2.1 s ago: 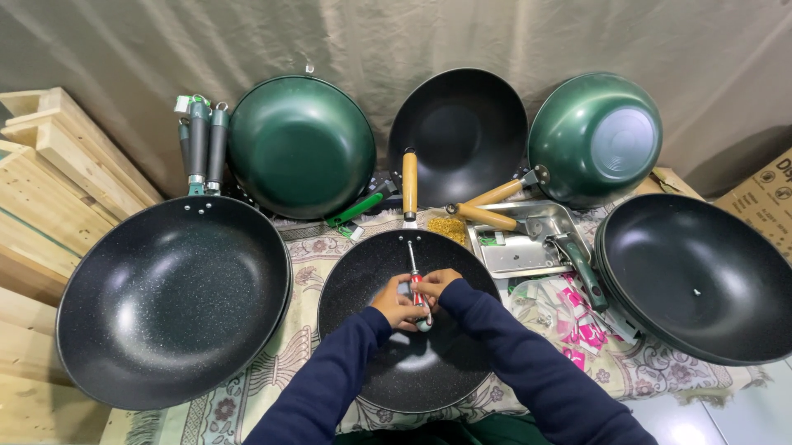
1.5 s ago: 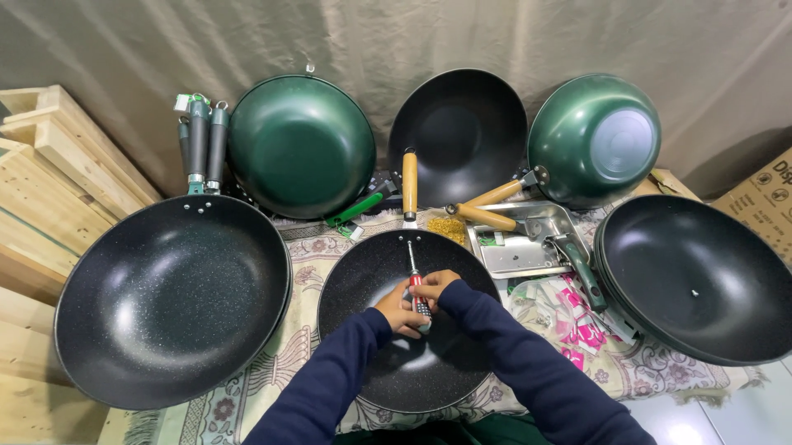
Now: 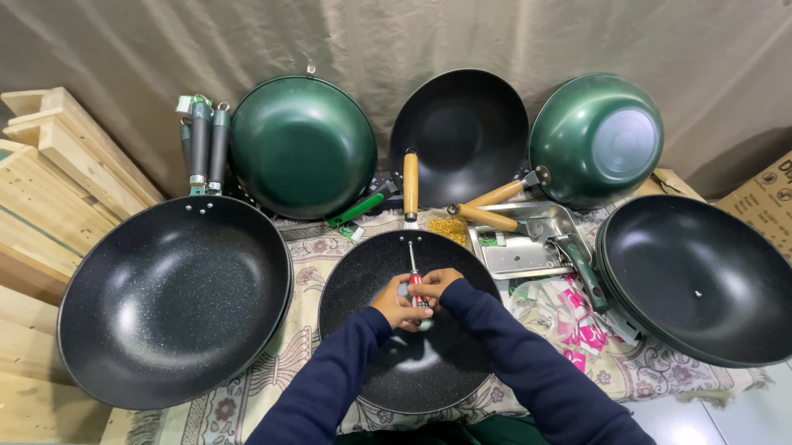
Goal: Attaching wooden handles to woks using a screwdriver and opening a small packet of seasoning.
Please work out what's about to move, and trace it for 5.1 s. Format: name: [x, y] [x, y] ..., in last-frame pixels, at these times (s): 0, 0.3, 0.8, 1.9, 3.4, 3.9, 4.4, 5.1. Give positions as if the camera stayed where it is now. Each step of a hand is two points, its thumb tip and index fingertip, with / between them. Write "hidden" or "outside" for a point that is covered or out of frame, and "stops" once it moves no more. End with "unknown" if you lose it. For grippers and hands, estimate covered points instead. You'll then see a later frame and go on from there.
screwdriver with red patterned handle: [417, 289] [415, 288] [417, 288] [420, 287] [417, 290] [493, 239] [522, 247] [522, 247]
left hand: [428, 312]/[408, 276] [427, 313]/[408, 276] [430, 318]/[412, 271] [429, 319]/[410, 272] [424, 325]/[409, 276] [485, 272]/[482, 236] [428, 249]/[426, 230] [424, 253]/[411, 239]
right hand: [412, 291]/[420, 289] [412, 287]/[418, 290] [413, 289]/[420, 290] [414, 288]/[423, 291] [410, 293]/[417, 293] [495, 226]/[501, 233] [476, 242]/[482, 228] [466, 256]/[466, 251]

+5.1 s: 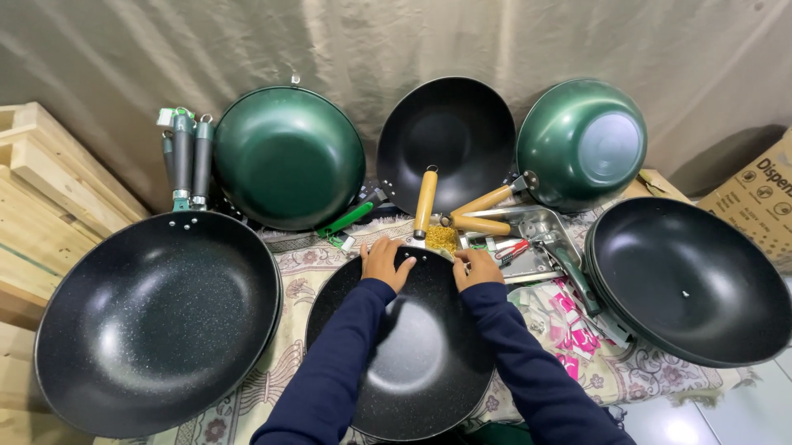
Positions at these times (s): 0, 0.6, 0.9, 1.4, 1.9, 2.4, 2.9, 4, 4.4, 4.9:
black speckled wok with wooden handle: [401, 342] [398, 344] [395, 346] [377, 342] [370, 337] stops
left hand: [416, 259]/[402, 245] [420, 263]/[410, 249] [429, 270]/[420, 254] [436, 274]/[434, 267] [436, 280]/[441, 277] [415, 227]/[416, 226] [416, 237]/[415, 228] [455, 245]/[445, 234] [450, 249]/[448, 248] [434, 245]/[443, 246]
right hand: [458, 262]/[457, 256] [452, 265]/[448, 251] [448, 261]/[439, 240] [445, 260]/[452, 260] [455, 256]/[455, 252] [427, 217]/[428, 217] [434, 220]/[432, 223] [445, 236]/[447, 227] [453, 244]/[452, 236] [456, 239]/[453, 240]

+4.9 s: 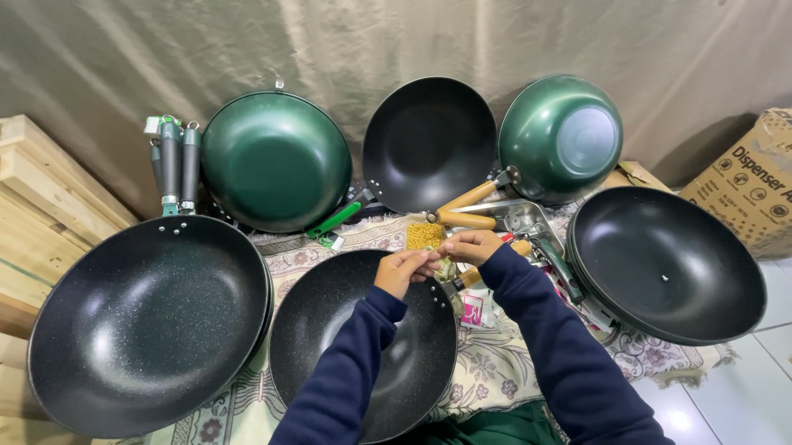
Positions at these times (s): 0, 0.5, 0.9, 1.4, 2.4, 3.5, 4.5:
small clear packet: [438, 255] [435, 260] [433, 258] [438, 259] [422, 221] hidden [439, 236]
left hand: [423, 253]/[433, 254] [416, 251]/[425, 258] [411, 246]/[421, 257] [414, 251]/[428, 258] [421, 224]/[415, 226] [417, 248]/[412, 244] [432, 246]/[435, 233]
right hand: [446, 246]/[443, 247] [447, 248]/[444, 255] [451, 247]/[447, 257] [454, 245]/[449, 254] [427, 215]/[431, 219] [433, 231]/[430, 227] [440, 233]/[441, 230]

